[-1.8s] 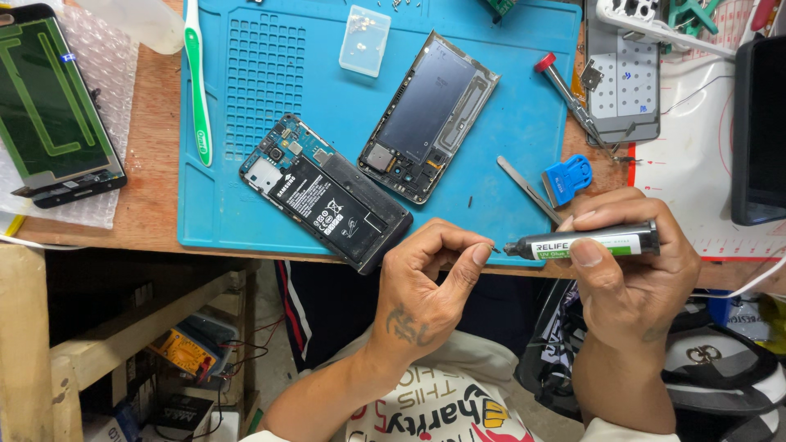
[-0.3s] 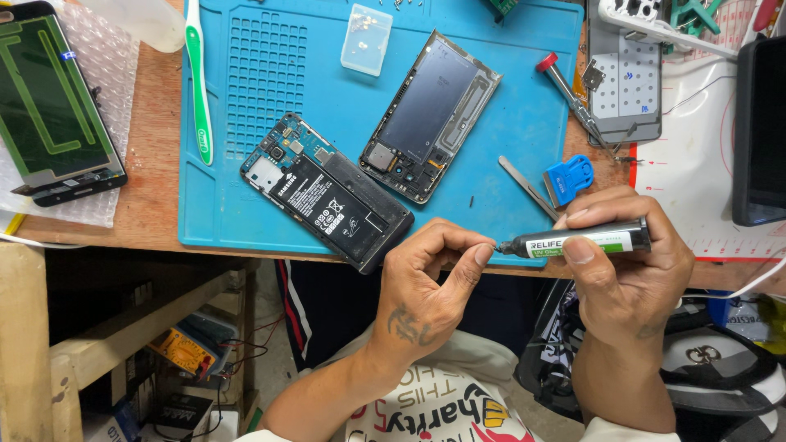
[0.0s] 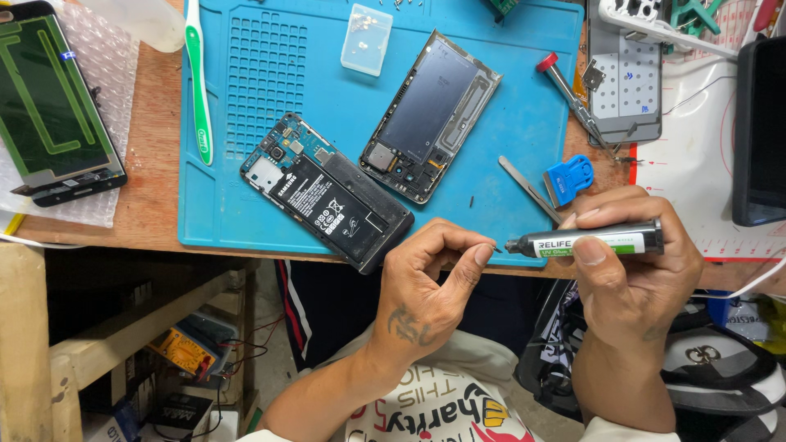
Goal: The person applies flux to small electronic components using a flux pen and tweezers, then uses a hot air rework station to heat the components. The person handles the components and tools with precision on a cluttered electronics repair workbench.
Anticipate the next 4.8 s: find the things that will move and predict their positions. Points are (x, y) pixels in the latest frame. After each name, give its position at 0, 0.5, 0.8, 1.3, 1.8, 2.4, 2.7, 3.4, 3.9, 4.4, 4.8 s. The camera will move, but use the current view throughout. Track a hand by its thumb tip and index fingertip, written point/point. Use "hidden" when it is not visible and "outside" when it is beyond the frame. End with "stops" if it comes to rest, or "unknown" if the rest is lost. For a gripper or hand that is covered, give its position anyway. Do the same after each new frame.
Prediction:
black RELIFE syringe tube: (589, 242) (595, 243) (617, 239) (602, 203) (594, 121) (557, 128) (561, 131) stops
metal tweezers: (532, 190) (532, 190) (532, 190) (532, 190) (532, 190) (532, 190) (532, 190) (554, 218) (572, 267) (555, 284) (548, 286)
tiny dark phone component: (496, 249) (494, 247) (493, 250) (492, 250) (492, 243) (487, 240) (485, 237) (486, 239) (486, 233) (476, 229) (473, 228)
left hand: (487, 248)/(492, 251) (483, 248)/(489, 248) (480, 251)/(485, 245) (480, 252)/(484, 247) (480, 247)/(481, 245) (475, 243)/(476, 238) (475, 242)/(473, 237) (475, 244)/(473, 239) (477, 240)/(477, 236) (469, 236)/(464, 231) (469, 236)/(464, 231)
right hand: (583, 233)/(588, 222) (592, 239)/(599, 222) (621, 245)/(623, 225) (633, 214)/(598, 206) (584, 141)/(608, 104) (528, 137)/(578, 117) (527, 149)/(590, 97) (566, 246)/(576, 220) (550, 271)/(577, 254) (518, 265)/(549, 256) (510, 265)/(542, 257)

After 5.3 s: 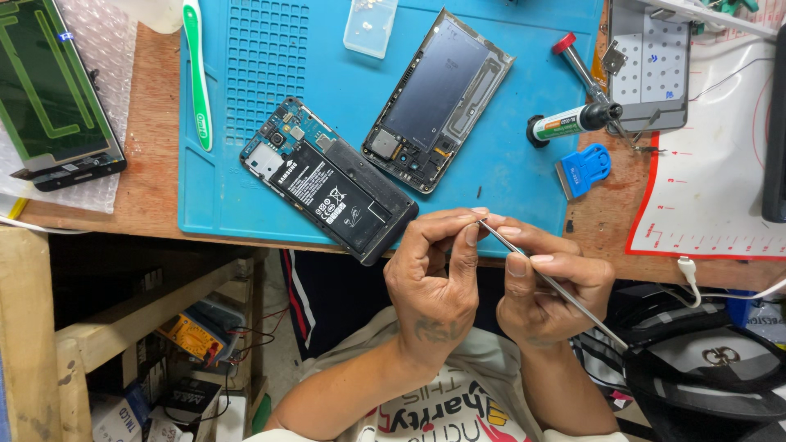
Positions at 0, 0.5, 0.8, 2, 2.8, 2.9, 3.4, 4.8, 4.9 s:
right hand: (515, 258)/(548, 253) (516, 259)/(550, 255) (517, 259)/(550, 255) (517, 260)/(551, 258) (530, 262)/(565, 254) (530, 263)/(564, 255) (514, 261)/(547, 256) stops

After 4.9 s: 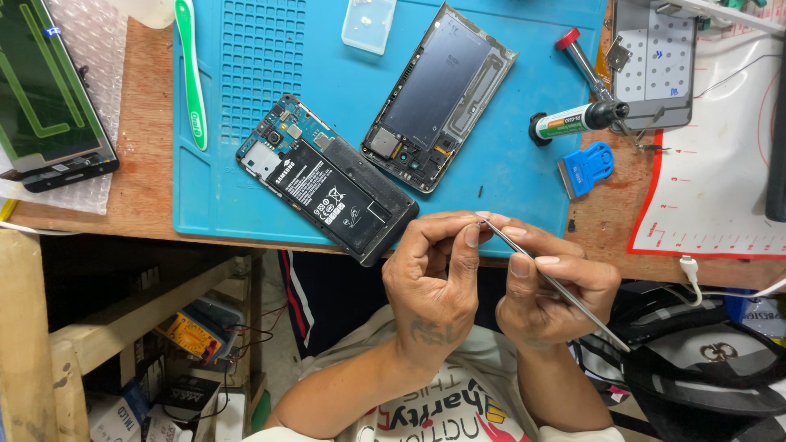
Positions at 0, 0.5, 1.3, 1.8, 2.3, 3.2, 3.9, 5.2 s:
metal tweezers: (558, 285) (553, 286) (571, 281) (563, 284) (558, 283) (557, 285) (559, 281) (556, 250)
tiny dark phone component: (483, 221) (480, 221) (486, 223) (487, 222) (484, 221) (485, 221) (485, 221) (494, 233)
right hand: (518, 260)/(554, 255) (517, 262)/(552, 256) (539, 265)/(571, 252) (527, 264)/(560, 253) (521, 260)/(554, 254) (520, 259)/(554, 254) (525, 260)/(559, 252) (511, 239)/(538, 231)

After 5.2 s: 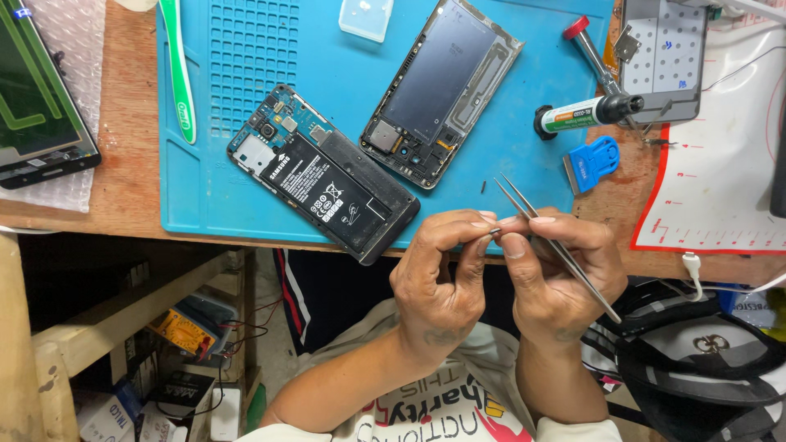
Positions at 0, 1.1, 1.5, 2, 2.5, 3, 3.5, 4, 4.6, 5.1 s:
metal tweezers: (559, 249) (554, 252) (554, 252) (553, 252) (554, 249) (558, 248) (559, 255) (673, 297) (500, 291) (500, 291)
tiny dark phone component: (495, 232) (495, 232) (496, 234) (496, 234) (494, 235) (494, 234) (496, 236) (474, 240) (466, 243) (485, 248)
green UV curing lamp with fan: hidden hidden hidden hidden hidden hidden hidden outside outside (522, 103)
left hand: (489, 233)/(481, 225) (488, 234)/(480, 229) (488, 234)/(481, 229) (489, 234)/(482, 229) (488, 238)/(480, 230) (487, 237)/(481, 232) (487, 238)/(482, 233) (462, 243)/(462, 240) (456, 247)/(455, 243) (478, 252)/(473, 246)
right hand: (512, 238)/(540, 229) (508, 238)/(539, 231) (507, 238)/(537, 231) (509, 237)/(539, 232) (512, 237)/(539, 230) (510, 243)/(546, 232) (511, 244)/(549, 233) (580, 250)/(596, 235) (669, 44)/outside unknown

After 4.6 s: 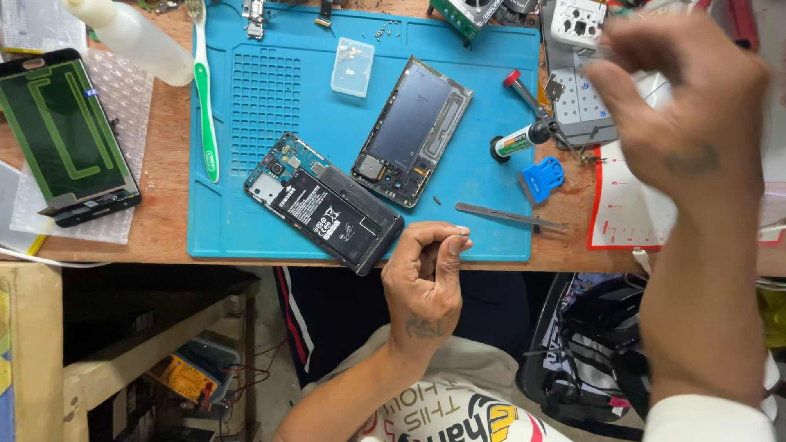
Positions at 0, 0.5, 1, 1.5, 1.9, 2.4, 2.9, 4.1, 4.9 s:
tiny dark phone component: (467, 237) (482, 240) (490, 243) hidden hidden hidden hidden hidden hidden
green UV curing lamp with fan: (467, 12) (501, 106) (547, 230) (511, 224) (506, 223) (511, 226) (510, 226) (515, 231) (515, 230)
left hand: (459, 240)/(457, 238) (476, 244)/(472, 240) (483, 243)/(480, 238) (486, 246)/(479, 241) (483, 239)/(482, 238) stops

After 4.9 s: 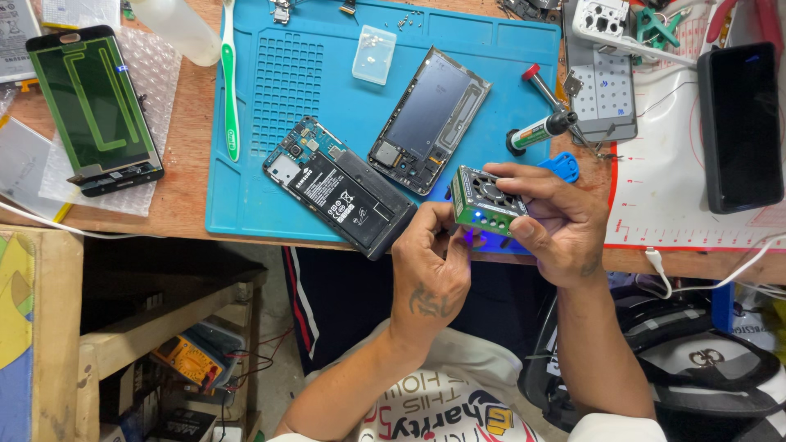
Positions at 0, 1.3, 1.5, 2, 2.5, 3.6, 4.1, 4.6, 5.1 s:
right hand: (516, 224)/(507, 182) (512, 229)/(507, 185) (510, 230)/(508, 184) (512, 232)/(508, 188) (509, 234)/(508, 193) stops

